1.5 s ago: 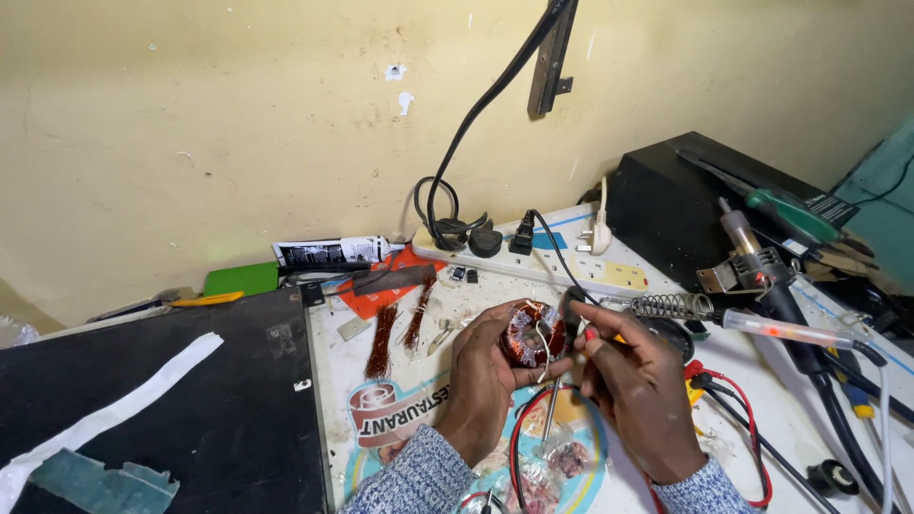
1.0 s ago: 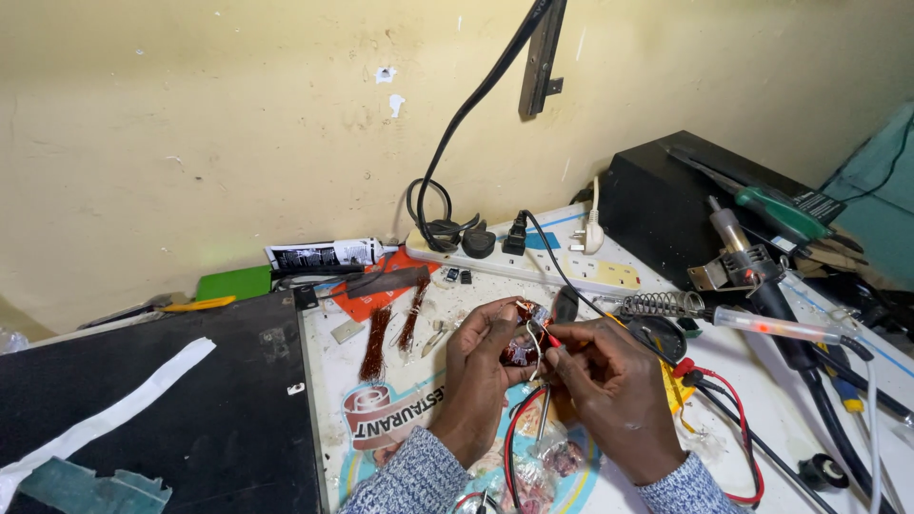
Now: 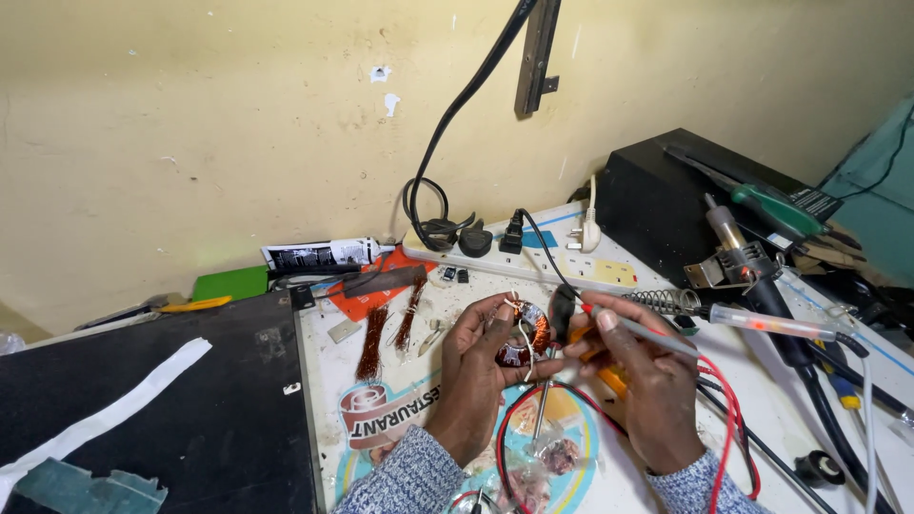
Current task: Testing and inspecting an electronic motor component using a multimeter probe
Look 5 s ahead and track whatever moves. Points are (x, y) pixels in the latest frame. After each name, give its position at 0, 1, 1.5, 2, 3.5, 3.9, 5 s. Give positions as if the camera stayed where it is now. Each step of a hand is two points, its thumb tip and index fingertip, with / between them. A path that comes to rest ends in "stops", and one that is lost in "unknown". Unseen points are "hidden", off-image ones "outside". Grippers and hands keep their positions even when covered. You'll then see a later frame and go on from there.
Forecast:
red and grey multimeter probe: (638, 330) (616, 361) (611, 359) (613, 356) (611, 355) (609, 354) (626, 363)
left hand: (510, 305)/(519, 301) (507, 306)/(522, 307) (505, 307)/(516, 311) (502, 308)/(514, 311) (505, 308)/(520, 315) (505, 307)/(522, 312) (474, 299)/(510, 323)
right hand: (606, 319)/(586, 298) (568, 341)/(581, 345) (564, 349)/(574, 349) (567, 337)/(581, 345) (563, 346)/(572, 341) (563, 339)/(567, 336) (571, 348)/(583, 351)

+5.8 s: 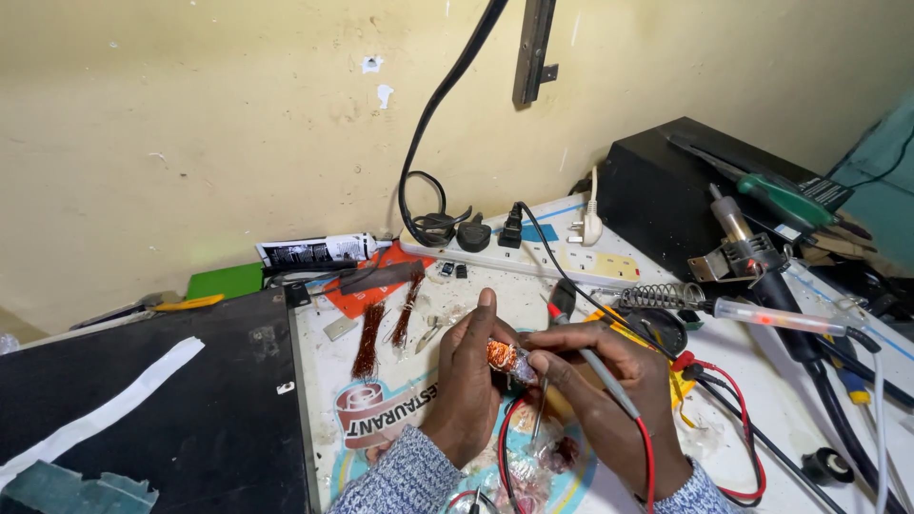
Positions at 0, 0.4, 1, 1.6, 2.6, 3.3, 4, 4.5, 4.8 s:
copper-wound motor stator: (511, 360) (512, 362) (512, 360) (512, 364) (513, 363) (515, 353) (511, 354) (509, 344) (497, 345)
red and grey multimeter probe: (598, 368) (596, 367) (555, 379) (539, 369) (577, 362) (557, 364) (565, 374) (568, 375) (565, 391)
left hand: (484, 295)/(501, 345) (492, 297)/(505, 350) (498, 298)/(510, 345) (502, 303)/(489, 349) (496, 299)/(494, 345) (492, 296)/(500, 339) (488, 300)/(502, 322) (474, 299)/(522, 315) (468, 296)/(520, 313)
right hand: (531, 358)/(530, 340) (530, 363)/(533, 343) (536, 366)/(517, 355) (525, 362)/(512, 346) (549, 336)/(543, 305) (555, 390)/(517, 334) (514, 371)/(517, 332) (508, 368)/(523, 328) (513, 378)/(515, 361)

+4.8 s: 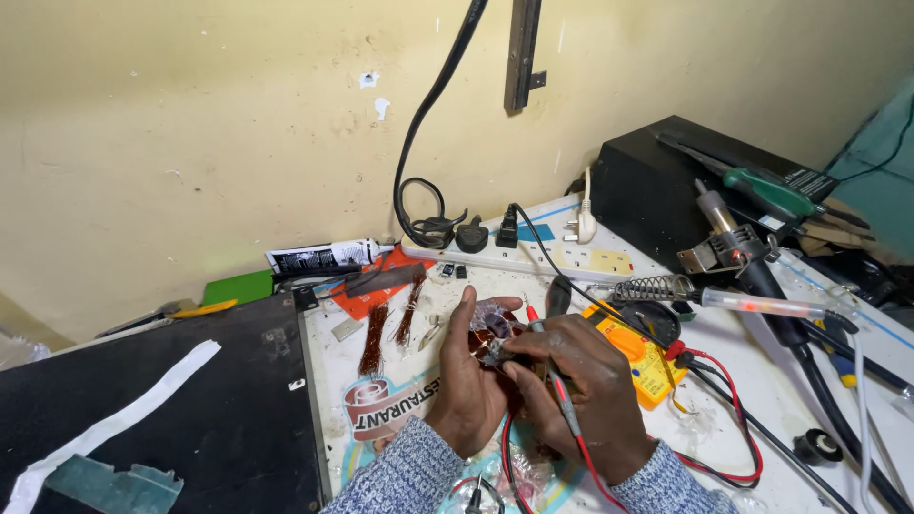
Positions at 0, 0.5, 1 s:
copper-wound motor stator: (493, 336) (492, 340) (455, 318)
red and grey multimeter probe: (554, 374) (559, 367) (555, 350)
left hand: (466, 292)/(514, 307) (463, 288)/(517, 283) (501, 337)/(445, 280)
right hand: (506, 365)/(507, 349) (530, 345)/(525, 316) (576, 337)/(539, 315)

